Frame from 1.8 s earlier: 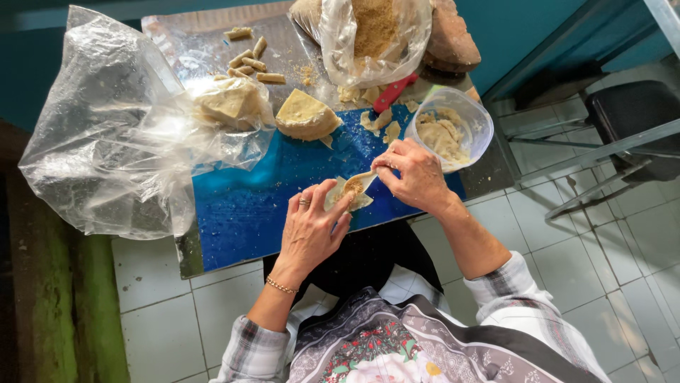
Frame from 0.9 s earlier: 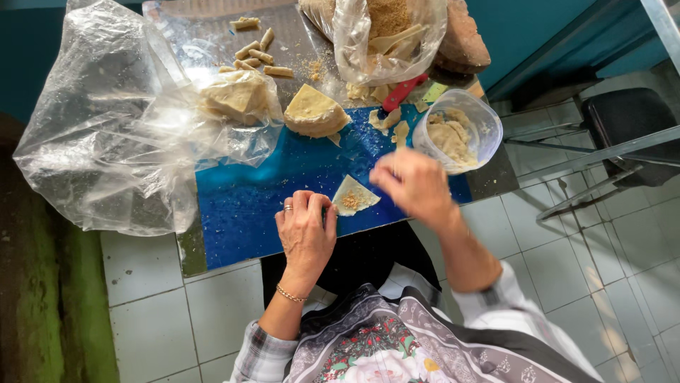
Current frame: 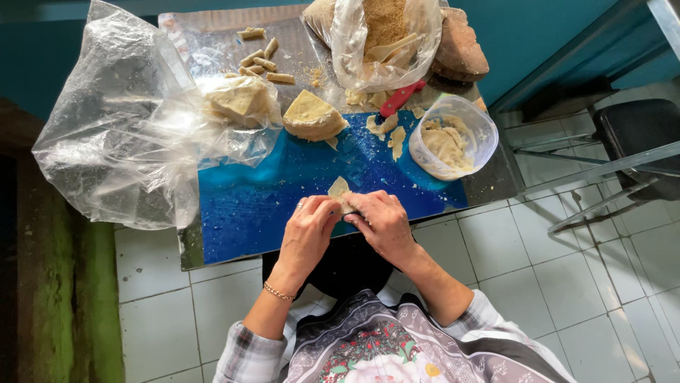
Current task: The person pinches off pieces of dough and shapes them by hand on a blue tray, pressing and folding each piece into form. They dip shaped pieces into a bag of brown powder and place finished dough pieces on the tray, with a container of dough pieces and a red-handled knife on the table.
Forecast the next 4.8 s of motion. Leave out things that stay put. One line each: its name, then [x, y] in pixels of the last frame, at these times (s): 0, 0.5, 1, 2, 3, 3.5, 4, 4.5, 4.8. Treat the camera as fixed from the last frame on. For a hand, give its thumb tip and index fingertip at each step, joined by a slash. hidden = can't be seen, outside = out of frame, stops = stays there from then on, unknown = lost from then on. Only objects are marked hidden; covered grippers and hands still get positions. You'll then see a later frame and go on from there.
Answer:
left hand: [335, 216]/[336, 207] [336, 203]/[335, 201] [334, 205]/[337, 203] [344, 201]/[341, 199] [339, 187]/[341, 183] [327, 183]/[325, 175] [330, 186]/[327, 176] [301, 169]/[300, 149] [343, 188]/[339, 175]
right hand: [348, 216]/[347, 198] [347, 209]/[348, 205] [348, 207]/[348, 202] [354, 202]/[355, 192] [347, 200]/[348, 183] [275, 48]/[271, 47] [270, 34]/[252, 39] [348, 165]/[337, 163] [354, 194]/[347, 181]

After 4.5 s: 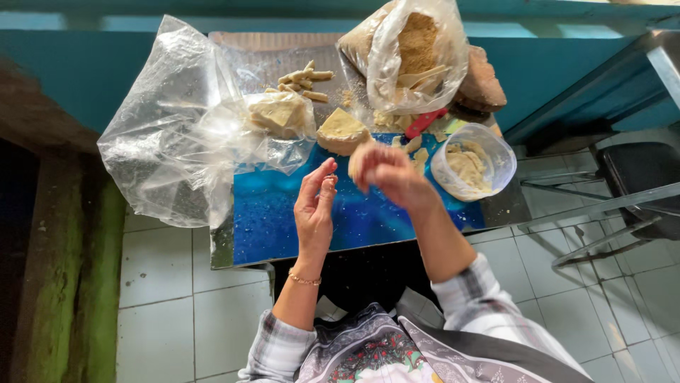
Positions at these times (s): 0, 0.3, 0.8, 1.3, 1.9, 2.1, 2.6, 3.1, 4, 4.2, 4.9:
thin dough wrapper with brown filling: hidden hidden hidden hidden hidden hidden [334, 121] [361, 94] [375, 217] stops
left hand: [331, 180]/[331, 161] [371, 200]/[368, 187] [383, 184]/[394, 173] [327, 168]/[326, 138] [332, 169]/[329, 133] [332, 169]/[329, 134] [329, 166]/[325, 131] [333, 166]/[329, 136] [357, 232]/[361, 223] stops
right hand: [376, 178]/[366, 176] [380, 207]/[374, 194] [404, 197]/[410, 189] [334, 131]/[336, 129] [415, 134]/[409, 125] [436, 132]/[428, 131] [341, 128]/[341, 121] [375, 95]/[370, 95] [468, 199]/[473, 185] [464, 199]/[468, 189] [441, 194]/[450, 181]

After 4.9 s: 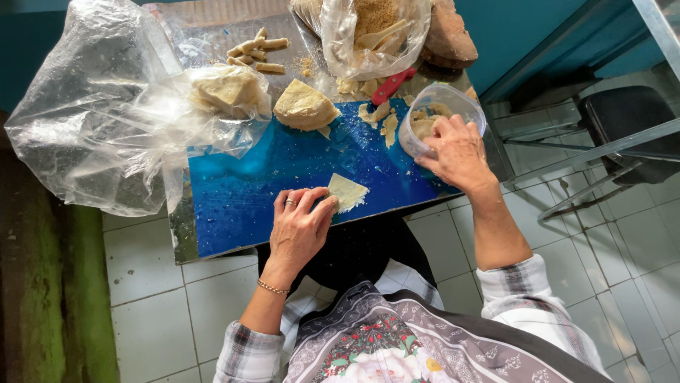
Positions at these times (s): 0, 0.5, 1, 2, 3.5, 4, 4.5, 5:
small cream plastic spoon: [380, 36] [380, 36] [380, 36] hidden [353, 168] [361, 125] [368, 81] [376, 38]
left hand: [330, 211]/[334, 200] [322, 211]/[327, 197] [319, 212]/[323, 199] [320, 208]/[316, 199] [332, 216]/[335, 195] [323, 209]/[312, 200] [320, 204]/[310, 201] [324, 204]/[317, 202]
right hand: [417, 162]/[425, 147] [357, 188]/[334, 175] [396, 181]/[377, 166] [392, 32]/[384, 39] [369, 156]/[367, 152] unknown

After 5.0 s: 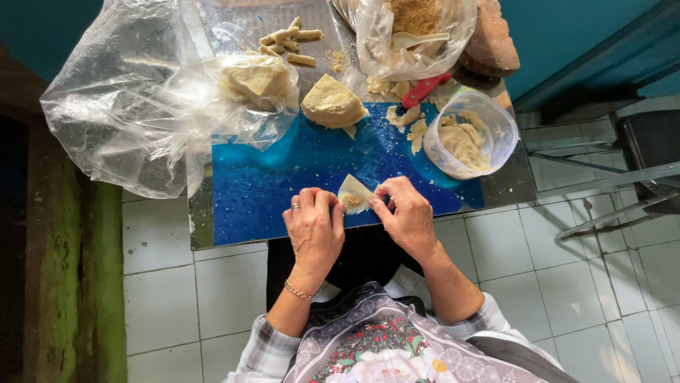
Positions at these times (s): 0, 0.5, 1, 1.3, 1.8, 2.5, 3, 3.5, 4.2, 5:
thin dough wrapper with brown filling: [355, 197] [352, 189] [351, 188] [351, 187] [354, 191] [354, 189] [347, 182] hidden hidden hidden
small bunch of thin dough wrappers: hidden hidden hidden hidden hidden hidden hidden hidden [352, 71] [351, 176]
left hand: [341, 204]/[334, 202] [348, 212]/[348, 205] [347, 198]/[345, 196] [342, 192]/[341, 188] [345, 195]/[341, 196] [346, 193]/[344, 192] [342, 187]/[340, 166] [331, 180]/[333, 170] [327, 131]/[332, 104] [344, 173]/[346, 173]
right hand: [370, 200]/[377, 194] [358, 212]/[362, 196] [357, 202]/[360, 197] [355, 203]/[351, 195] [355, 202]/[358, 197] [358, 198]/[360, 192] [354, 188]/[353, 174] [308, 55]/[307, 50] [363, 69]/[361, 69] [368, 168]/[363, 164]

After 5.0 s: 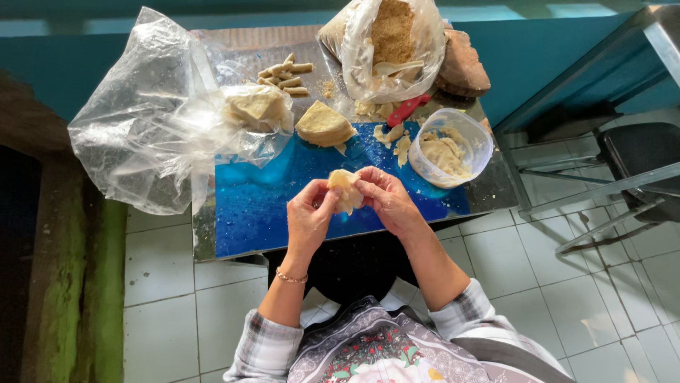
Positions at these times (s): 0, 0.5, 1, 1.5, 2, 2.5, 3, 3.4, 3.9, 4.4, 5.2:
thin triangular dough wrapper: hidden [362, 155] [348, 173] stops
thin triangular dough wrapper: hidden hidden hidden hidden hidden [366, 205] [343, 192] [350, 186] stops
thin triangular dough wrapper: hidden hidden hidden hidden hidden hidden hidden hidden [359, 230] [387, 194] [353, 198]
small bunch of thin dough wrappers: [344, 190] [305, 202] [323, 201] [338, 212] [343, 219] [320, 233] [309, 215] [332, 208] [339, 218] [308, 222] [345, 216]
left hand: [337, 188]/[339, 187] [301, 201]/[302, 198] [324, 196]/[320, 196] [342, 206]/[338, 205] [344, 218]/[338, 218] [326, 227]/[320, 226] [310, 215]/[303, 213] [343, 211]/[336, 212] [350, 229]/[341, 220] [307, 222]/[303, 215] [343, 223]/[340, 215]
right hand: [360, 183]/[356, 179] [366, 168]/[363, 162] [366, 179]/[364, 172] [356, 205]/[350, 201] [359, 210]/[348, 210] [378, 202]/[372, 198] [349, 213]/[352, 195] [350, 219]/[353, 209] [361, 222]/[358, 221] [394, 192]/[391, 190] [367, 216]/[365, 209]

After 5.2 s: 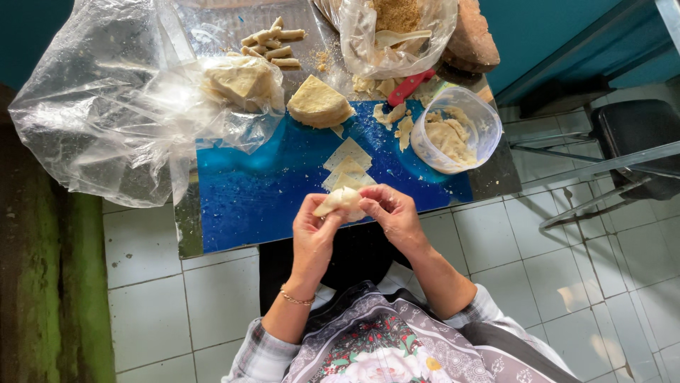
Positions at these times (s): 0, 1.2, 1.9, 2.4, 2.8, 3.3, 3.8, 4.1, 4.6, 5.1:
left hand: [339, 210]/[336, 202] [332, 217]/[337, 207] [329, 207]/[335, 201] [329, 189]/[335, 184] [331, 206]/[335, 196] [335, 211]/[336, 203] [341, 213]/[336, 205] [341, 210]/[335, 206] [333, 165]/[337, 158] [327, 170]/[338, 162]
right hand: [365, 202]/[362, 194] [374, 195]/[371, 186] [427, 173]/[442, 149] [425, 170]/[446, 148] [425, 164]/[449, 150] [380, 185]/[352, 175] [363, 157]/[349, 147] [374, 162]/[347, 149] [366, 129]/[350, 126] [364, 141]/[357, 133]

